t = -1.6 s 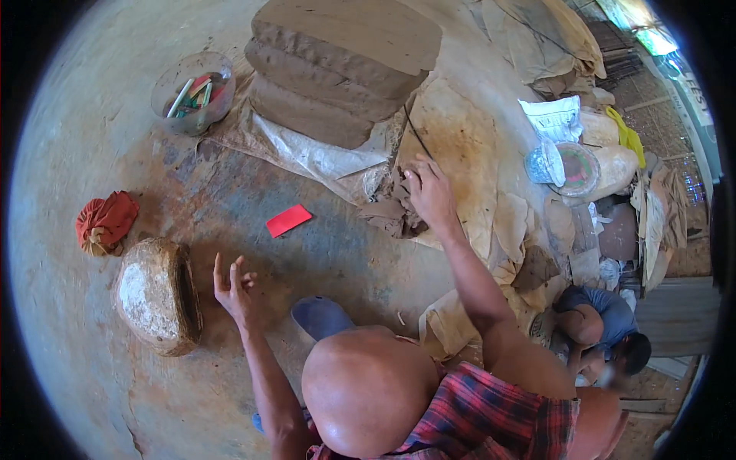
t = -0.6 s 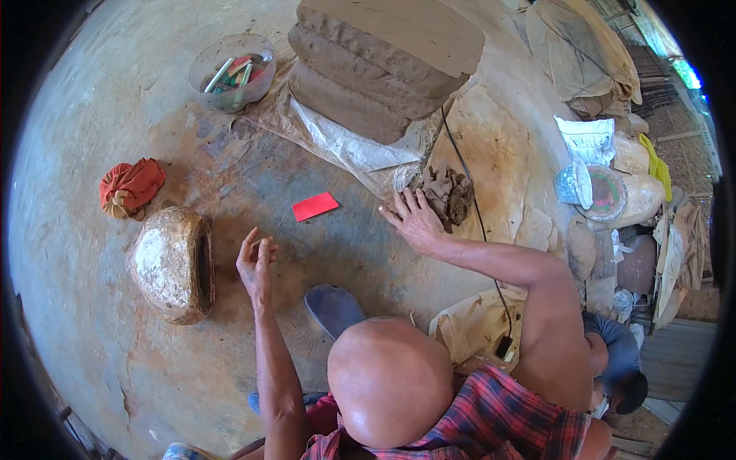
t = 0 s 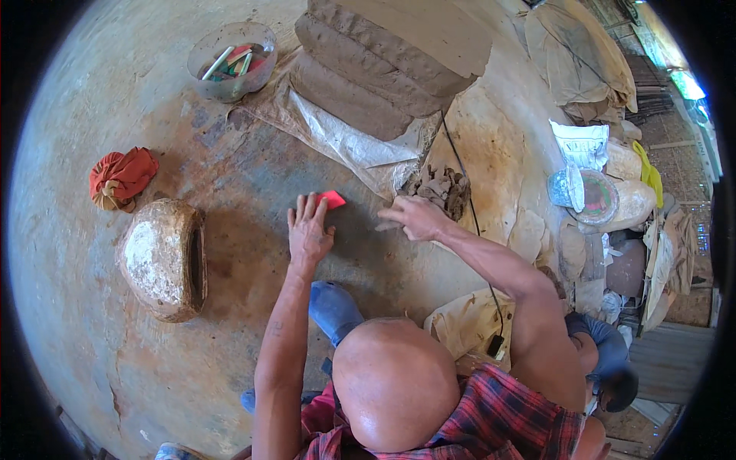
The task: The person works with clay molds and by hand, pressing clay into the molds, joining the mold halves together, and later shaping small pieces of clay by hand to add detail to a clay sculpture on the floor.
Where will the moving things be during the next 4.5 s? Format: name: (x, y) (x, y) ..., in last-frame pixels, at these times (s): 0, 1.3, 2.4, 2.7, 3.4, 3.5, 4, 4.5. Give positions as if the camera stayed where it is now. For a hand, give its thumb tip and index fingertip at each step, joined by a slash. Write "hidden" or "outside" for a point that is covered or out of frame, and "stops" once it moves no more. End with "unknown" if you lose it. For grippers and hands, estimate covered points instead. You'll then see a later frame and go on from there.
red plastic scraper card: (325, 201) (384, 297) stops
hand-sized piece of brown clay: hidden hidden (464, 190) (501, 186) (328, 235) (318, 243) (286, 206) (281, 226)
left hand: (329, 232)/(323, 201) (329, 239)/(317, 215) (268, 232)/(263, 212) (286, 235)/(280, 216) (318, 201)/(336, 178) (296, 215)/(325, 189) (222, 223)/(264, 174) (234, 230)/(269, 194)
right hand: (403, 225)/(380, 215) (433, 206)/(480, 189) (475, 197)/(477, 194) (498, 199)/(505, 193) (343, 242)/(335, 211) (333, 251)/(321, 215) (303, 240)/(306, 169) (291, 207)/(289, 185)

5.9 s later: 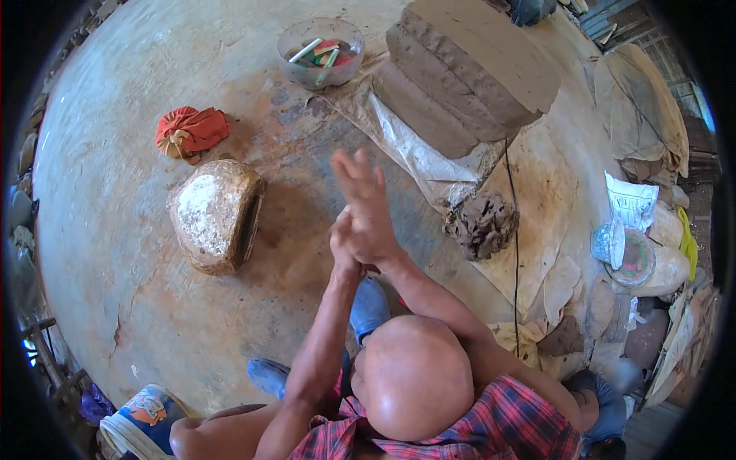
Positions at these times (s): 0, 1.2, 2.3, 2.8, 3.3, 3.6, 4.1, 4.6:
hand-sized piece of brown clay: hidden (364, 261) (341, 233) (367, 238) (387, 242) (370, 200) (362, 197) (365, 217)
left hand: (332, 207)/(346, 207) (350, 220)/(373, 228) (298, 198)/(308, 172) (176, 204)/(147, 198) (198, 212)/(172, 203) (204, 206)/(181, 197) stops
right hand: (368, 220)/(368, 151) (356, 226)/(376, 231) (331, 239)/(344, 222) (345, 236)/(362, 197) (357, 279)/(369, 233) (342, 173)/(372, 138) (338, 172)/(359, 136) (347, 197)/(363, 160)

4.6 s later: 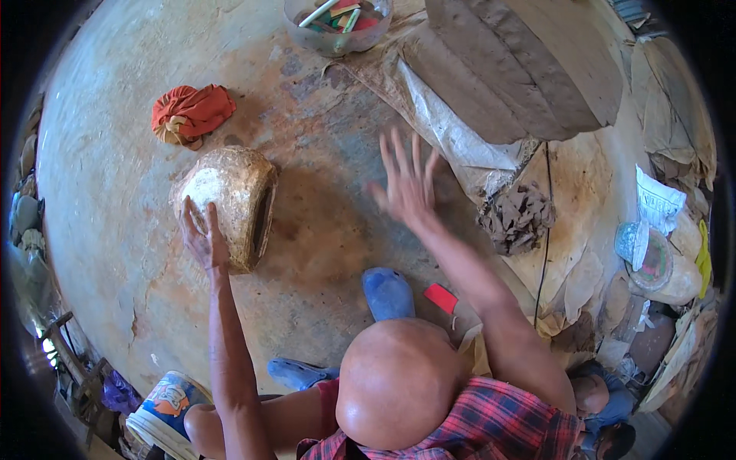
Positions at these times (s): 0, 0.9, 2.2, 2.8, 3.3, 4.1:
hand-sized piece of brown clay: (394, 206) (399, 242) (378, 168) (374, 182) (371, 193) (371, 189)
right hand: (374, 184)/(392, 142) (399, 256)/(409, 220) (321, 227)/(302, 175) unknown

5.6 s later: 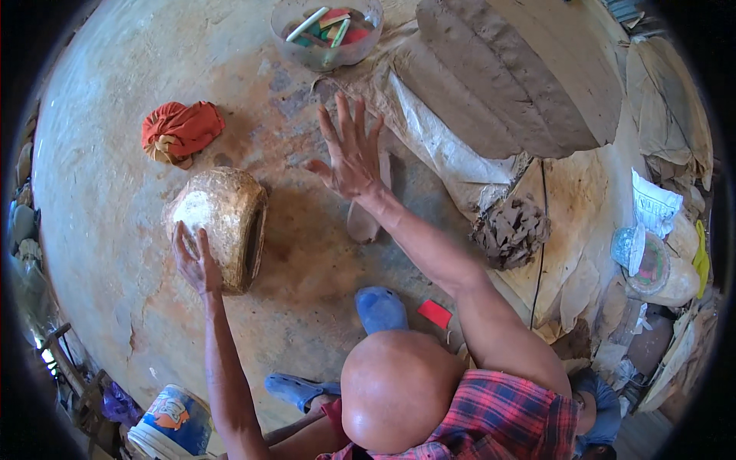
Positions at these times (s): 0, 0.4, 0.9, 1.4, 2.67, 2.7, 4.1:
hand-sized piece of brown clay: (368, 207) (381, 197) (383, 198) (385, 180) (387, 185) (387, 181) (373, 212)
right hand: (312, 165)/(331, 108) (341, 144)/(356, 98) (329, 191)/(330, 140) (318, 235)/(316, 183) (314, 216)/(313, 164) (315, 219)/(311, 169) (330, 172)/(340, 123)

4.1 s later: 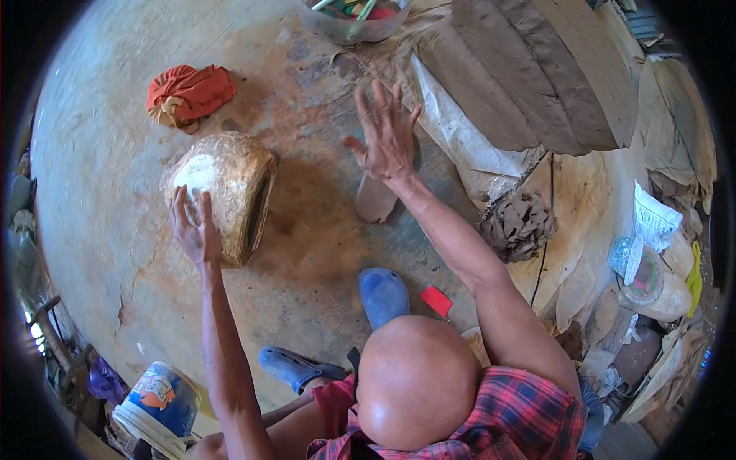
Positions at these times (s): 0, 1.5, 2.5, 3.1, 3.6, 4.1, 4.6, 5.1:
hand-sized piece of brown clay: (381, 190) (386, 167) (436, 217) (334, 211) (348, 254) (333, 252) (296, 238) (260, 222)
left hand: (204, 194)/(184, 186) (229, 195)/(203, 177) (188, 206)/(164, 217) (271, 207)/(316, 164) (268, 228)/(363, 195) (258, 222)/(354, 202) (286, 269)/(281, 245) (254, 253)/(245, 259)
right hand: (339, 145)/(354, 97) (391, 138)/(400, 110) (442, 206)/(449, 187) (313, 305)/(319, 238) (402, 213)/(419, 154) (384, 224)/(389, 202) (319, 213)/(316, 199) (292, 198)/(284, 184)

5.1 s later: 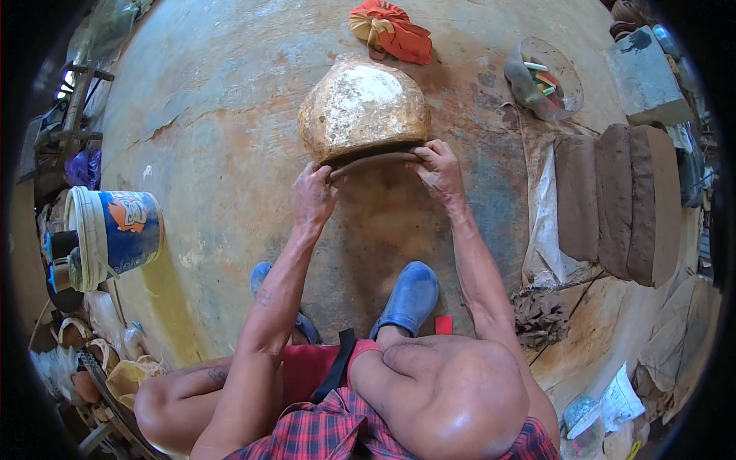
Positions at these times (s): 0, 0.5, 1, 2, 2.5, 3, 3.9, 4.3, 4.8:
left hand: (343, 178)/(331, 176) (344, 171)/(327, 170) (340, 166)/(328, 126) (344, 171)/(345, 132) (350, 165)/(347, 126) (355, 164)/(357, 125) (365, 159)/(367, 124) (369, 158)/(366, 122) (347, 174)/(362, 126)
right hand: (410, 165)/(416, 150) (409, 158)/(419, 145) (412, 152)/(413, 111) (409, 157)/(397, 115) (404, 156)/(394, 112) (400, 156)/(392, 113) (386, 157)/(383, 118) (381, 155)/(384, 118) (368, 159)/(384, 118)

